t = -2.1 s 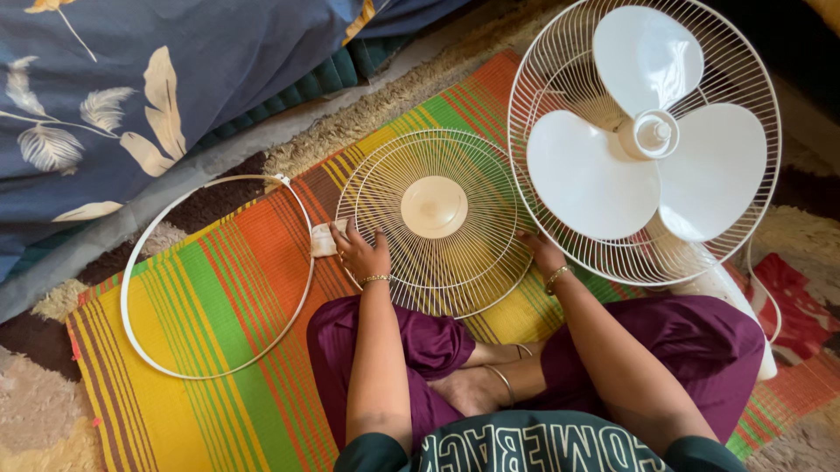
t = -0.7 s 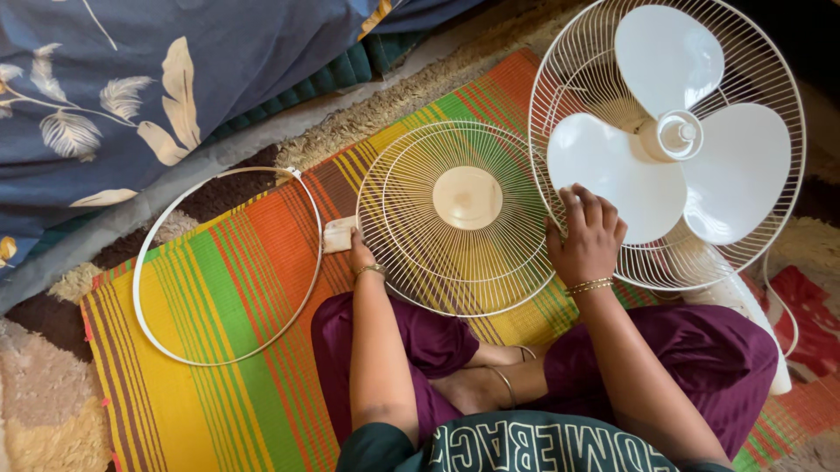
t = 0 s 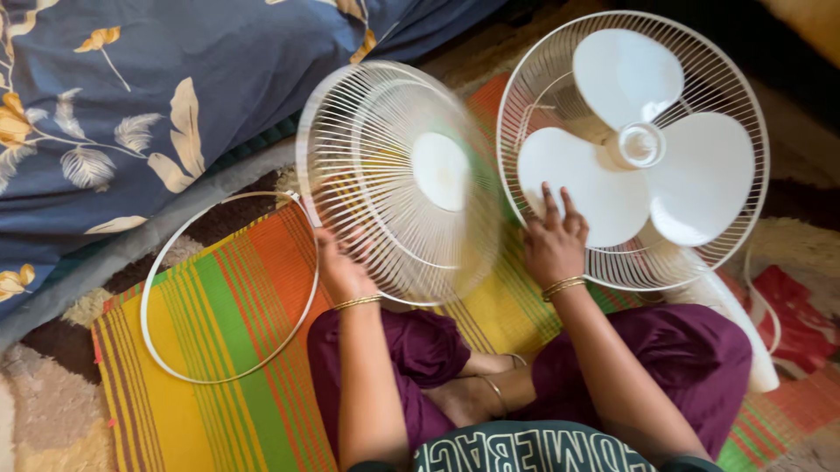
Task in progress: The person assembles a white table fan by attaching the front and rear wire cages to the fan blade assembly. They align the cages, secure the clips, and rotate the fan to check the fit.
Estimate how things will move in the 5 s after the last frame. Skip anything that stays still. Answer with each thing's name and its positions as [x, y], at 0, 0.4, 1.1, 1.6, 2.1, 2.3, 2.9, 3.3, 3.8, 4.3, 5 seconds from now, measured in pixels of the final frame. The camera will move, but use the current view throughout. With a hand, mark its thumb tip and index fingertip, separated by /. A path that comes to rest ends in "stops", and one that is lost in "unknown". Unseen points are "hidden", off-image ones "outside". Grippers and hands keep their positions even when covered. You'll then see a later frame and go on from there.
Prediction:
white wire front fan grille: [423, 177] [252, 140] [429, 77] [472, 145] [480, 172] [509, 207] [500, 212] [494, 210] [496, 214] [495, 224] [498, 234]
white table fan with blades and rear cage: [638, 147] [646, 155] [488, 188] [505, 192] [493, 217] [489, 219] [482, 217] [482, 219] [482, 220] [480, 223] [482, 228]
left hand: [316, 233]/[339, 224] [196, 324]/[213, 294] [307, 263]/[335, 274] [346, 246]/[372, 236] [332, 250]/[355, 256] [344, 252]/[363, 260] [357, 257]/[327, 237] [371, 253]/[345, 230] [364, 265]/[345, 241] [356, 279]/[346, 266] [350, 306]/[351, 288]
right hand: [526, 235]/[526, 216] [543, 241]/[533, 225] [479, 327]/[471, 324] [461, 339]/[453, 320] [628, 189]/[643, 153] [622, 171]/[627, 154] [604, 185]/[616, 164] [609, 186]/[619, 158] [607, 187]/[621, 162] [610, 188]/[627, 168] [609, 187]/[627, 178]

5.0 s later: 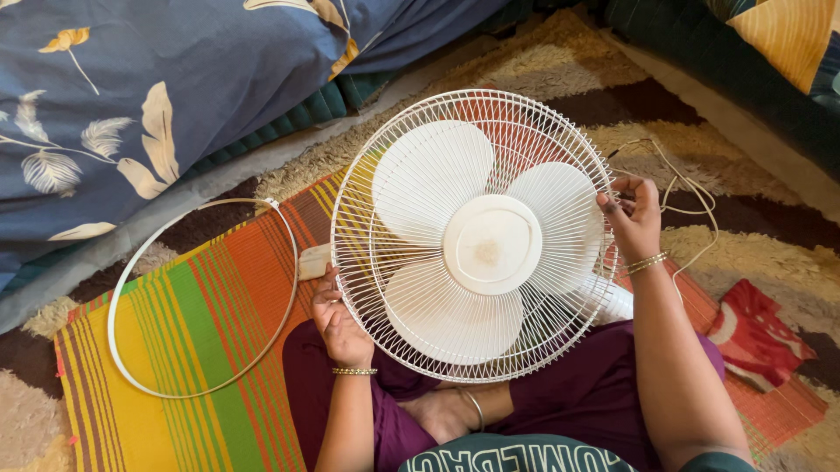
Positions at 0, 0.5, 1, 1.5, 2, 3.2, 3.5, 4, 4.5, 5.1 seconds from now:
white wire front fan grille: [488, 243] [492, 244] [491, 244] [493, 246] [492, 246] [447, 174] [444, 179] [439, 187] [460, 192] [463, 202]
white table fan with blades and rear cage: [472, 236] [474, 236] [475, 239] [477, 240] [476, 240] [454, 200] [454, 202] [453, 209] [467, 215] [468, 217]
left hand: [338, 314]/[339, 296] [331, 317]/[334, 295] [345, 304]/[342, 287] [349, 306]/[348, 294] [361, 288]/[322, 271] [337, 207]/[319, 204] [337, 212]/[320, 209] [335, 222]/[320, 223] [347, 201]/[326, 196] [346, 197]/[326, 184]
right hand: [598, 197]/[616, 189] [599, 198]/[619, 191] [595, 198]/[612, 195] [597, 199]/[611, 195] [595, 197]/[611, 194] [529, 125]/[556, 111] [528, 130]/[554, 113] [526, 138]/[552, 116] [560, 166]/[591, 146] [564, 188]/[594, 176]

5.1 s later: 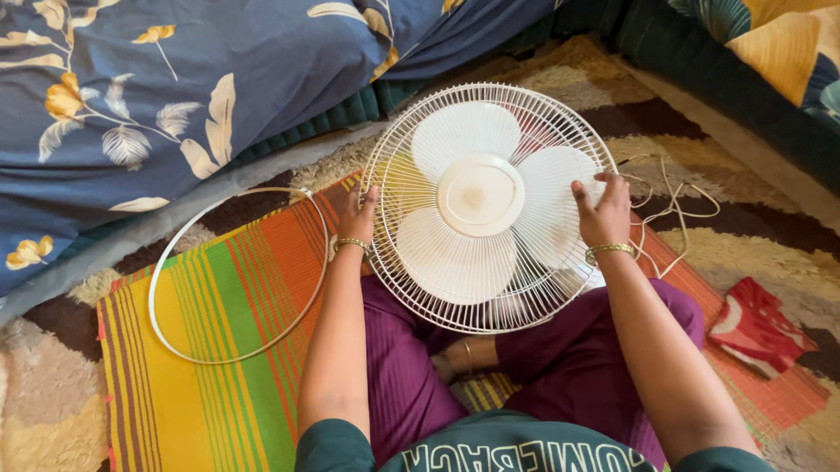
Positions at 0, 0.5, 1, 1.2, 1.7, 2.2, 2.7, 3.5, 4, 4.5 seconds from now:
white wire front fan grille: [482, 197] [506, 202] [500, 203] [499, 204] [499, 203] [497, 202] [500, 203] stops
left hand: [375, 189]/[356, 180] [393, 186]/[366, 177] [388, 188]/[365, 180] [388, 190]/[364, 180] [386, 207]/[366, 191] [389, 221]/[362, 207] [391, 223]/[363, 207] [383, 226]/[373, 215] stops
right hand: [574, 184]/[601, 176] [605, 196]/[619, 191] [594, 197]/[612, 190] [594, 197]/[612, 189] [595, 199]/[621, 187] [594, 199]/[620, 189] [601, 201]/[620, 188] [609, 205]/[626, 192] stops

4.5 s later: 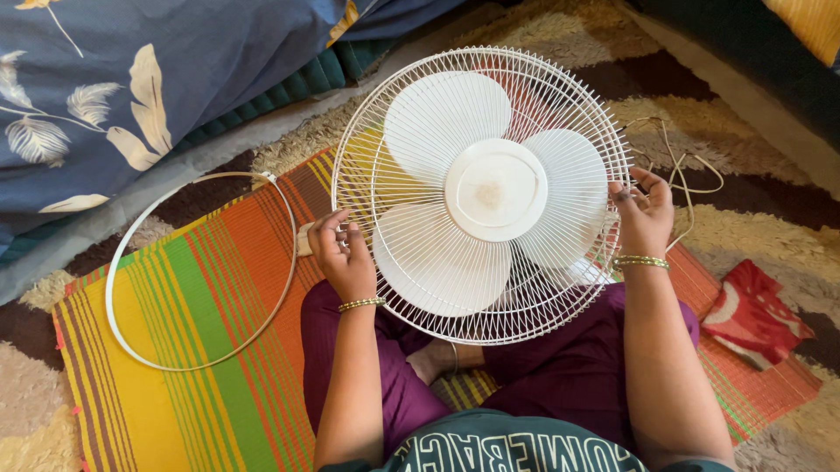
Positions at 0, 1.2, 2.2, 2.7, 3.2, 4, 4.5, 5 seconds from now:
left hand: [354, 224]/[349, 213] [345, 220]/[325, 202] [347, 216]/[337, 197] [350, 215]/[330, 194] [347, 213]/[322, 186] [344, 221]/[321, 198] [351, 218]/[330, 194] [355, 215]/[341, 193]
right hand: [613, 186]/[634, 173] [607, 185]/[632, 168] [570, 193]/[598, 169] [609, 179]/[632, 167] [628, 180]/[641, 164] [591, 191]/[630, 170] [590, 190]/[630, 171] [586, 189]/[623, 162]

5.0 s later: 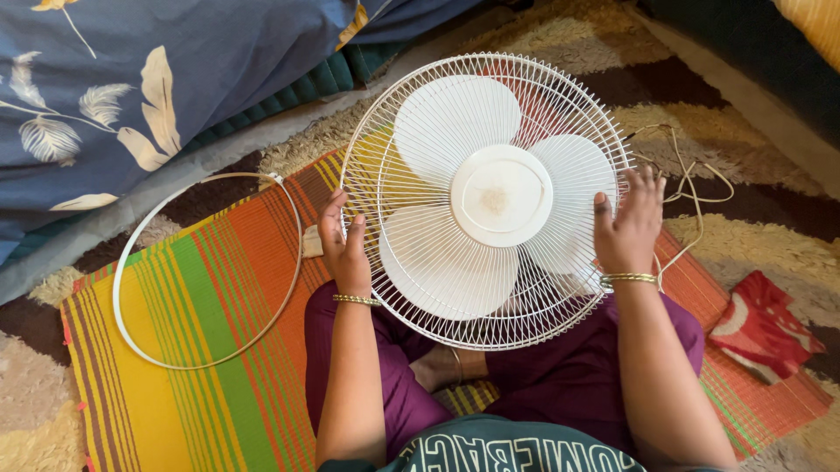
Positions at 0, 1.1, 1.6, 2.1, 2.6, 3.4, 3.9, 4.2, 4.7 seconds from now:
white wire front fan grille: [500, 197] [490, 194] [502, 190] [503, 192] [505, 200] [522, 234] [506, 249] stops
white table fan with blades and rear cage: [484, 203] [479, 200] [489, 197] [489, 200] [491, 209] [505, 244] [493, 257] stops
white plastic rim ring: [207, 270] [207, 270] [218, 270] [216, 259] [136, 222] [180, 42] [503, 286] [490, 269] [499, 268]
small white cloth: [312, 241] hidden [339, 240] [336, 230] [294, 243] [310, 352] [396, 322] [405, 328] [480, 422]
left hand: [360, 217]/[347, 195] [326, 212]/[296, 210] [316, 237]/[302, 244] [320, 210]/[302, 231] [251, 231]/[266, 237] [142, 343]/[213, 349] [325, 241]/[343, 266] [384, 270]/[351, 231] [390, 288]/[360, 259]
right hand: [594, 195]/[632, 168] [580, 192]/[608, 164] [586, 194]/[616, 166] [585, 194]/[613, 166] [585, 198]/[614, 166] [635, 202]/[638, 181] [634, 199]/[649, 177] [627, 218]/[642, 184] [651, 215]/[661, 189]

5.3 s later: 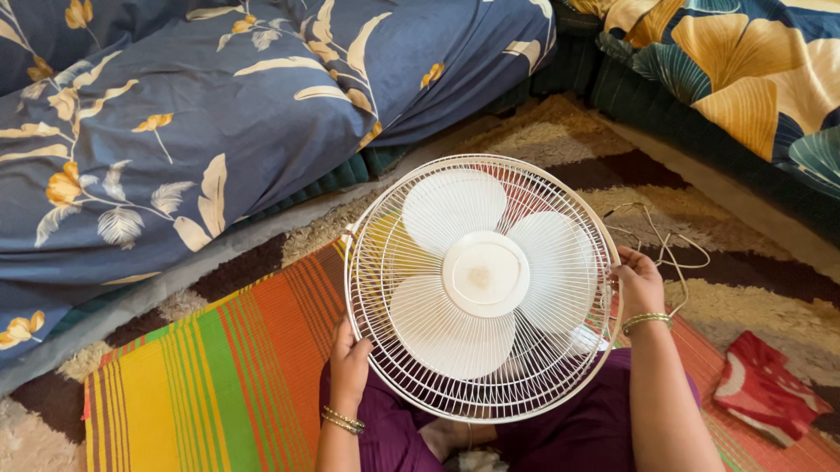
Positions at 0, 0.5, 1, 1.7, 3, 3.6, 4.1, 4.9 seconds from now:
white wire front fan grille: [486, 275] [486, 275] [491, 266] [509, 266] [483, 242] [485, 256] [478, 269] [462, 300]
white table fan with blades and rear cage: [478, 287] [478, 287] [481, 282] [496, 270] [481, 262] [484, 264] [476, 268] [456, 265]
white plastic rim ring: [483, 288] [479, 291] [483, 293] [484, 274] [461, 252] [473, 264] [483, 263] [469, 270]
left hand: [367, 341]/[359, 308] [366, 340]/[352, 297] [370, 316]/[355, 287] [348, 304]/[347, 280] [332, 245]/[341, 242] [333, 266]/[348, 274] [333, 289]/[343, 290] [305, 305]/[332, 300]
right hand: [615, 267]/[618, 251] [613, 263]/[611, 258] [608, 253]/[607, 261] [628, 244]/[625, 245] [587, 218]/[589, 232] [605, 220]/[595, 233] [621, 224]/[609, 231] [629, 246]/[614, 249]

